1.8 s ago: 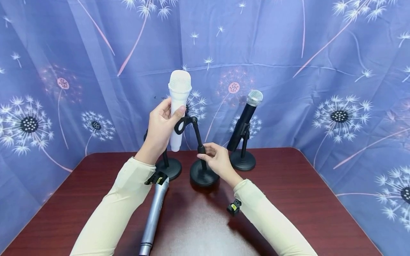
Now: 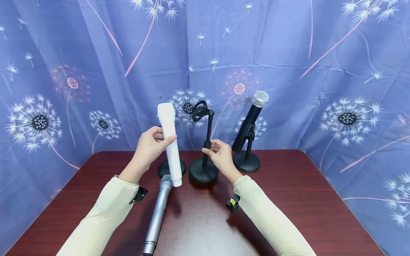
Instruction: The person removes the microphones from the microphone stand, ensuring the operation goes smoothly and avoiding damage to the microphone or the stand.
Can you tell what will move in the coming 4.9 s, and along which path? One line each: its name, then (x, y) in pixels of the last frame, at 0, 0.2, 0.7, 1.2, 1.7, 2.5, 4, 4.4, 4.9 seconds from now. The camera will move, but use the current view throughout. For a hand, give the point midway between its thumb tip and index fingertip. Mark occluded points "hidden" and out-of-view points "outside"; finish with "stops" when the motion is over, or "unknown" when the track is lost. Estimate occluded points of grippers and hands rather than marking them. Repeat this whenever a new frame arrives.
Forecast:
white microphone: (171, 144) (172, 153) (173, 169) (174, 178) (175, 186) (176, 203) (175, 213) stops
black telescopic microphone stand: (207, 147) (206, 147) (204, 145) (201, 145) stops
left hand: (174, 135) (174, 143) (176, 158) (176, 165) (178, 173) (181, 187) (182, 198) (181, 198) (181, 194)

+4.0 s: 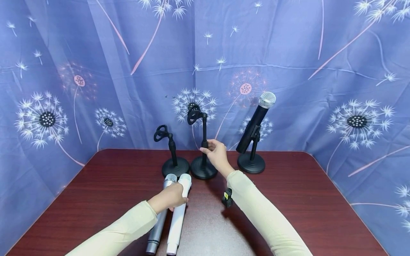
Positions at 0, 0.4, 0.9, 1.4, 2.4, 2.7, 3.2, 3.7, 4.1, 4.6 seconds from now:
left hand: (186, 198) (185, 198) (185, 194) (193, 158) (201, 107) (202, 108) (201, 110) (201, 116) (202, 118) (203, 127)

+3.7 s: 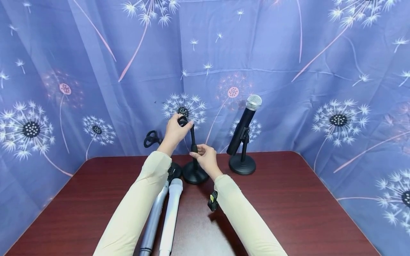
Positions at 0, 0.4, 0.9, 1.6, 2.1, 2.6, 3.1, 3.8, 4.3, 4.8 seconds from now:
left hand: (191, 120) (191, 121) (193, 131) (192, 133) (190, 143) (189, 155) (191, 162) (189, 169) (189, 172) (190, 174)
right hand: (194, 150) (194, 150) (194, 150) (194, 151) (203, 159) (216, 154) (240, 142) (255, 139) (247, 142) (245, 145)

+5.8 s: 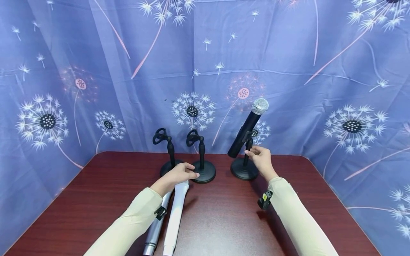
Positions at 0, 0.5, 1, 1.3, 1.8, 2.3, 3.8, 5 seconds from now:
black microphone with silver mesh head: (247, 128) (247, 128) (247, 128) (247, 128) (247, 128) (247, 128) (221, 137) (220, 134)
black microphone stand with clip: (247, 154) (243, 154) (240, 156) (239, 156) (236, 159) (235, 161) (228, 166) (229, 164)
left hand: (199, 172) (199, 170) (202, 166) (205, 162) (210, 154) (218, 138) (229, 132) (225, 128)
right hand: (249, 150) (244, 150) (241, 151) (239, 153) (237, 154) (235, 157) (227, 162) (228, 161)

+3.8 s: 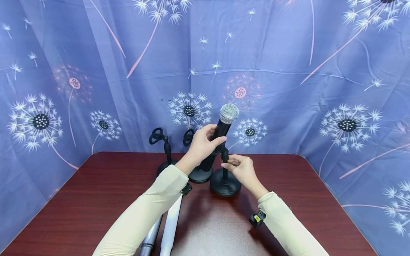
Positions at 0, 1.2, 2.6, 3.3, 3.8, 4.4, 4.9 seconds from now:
black microphone with silver mesh head: (218, 137) (216, 134) (198, 169) (197, 186) (195, 193) (196, 203) (195, 212)
black microphone stand with clip: (225, 166) (226, 164) (233, 155) (230, 155) stops
left hand: (226, 132) (222, 127) (205, 158) (202, 173) (200, 182) (201, 192) (201, 198)
right hand: (224, 161) (225, 160) (234, 151) (230, 152) stops

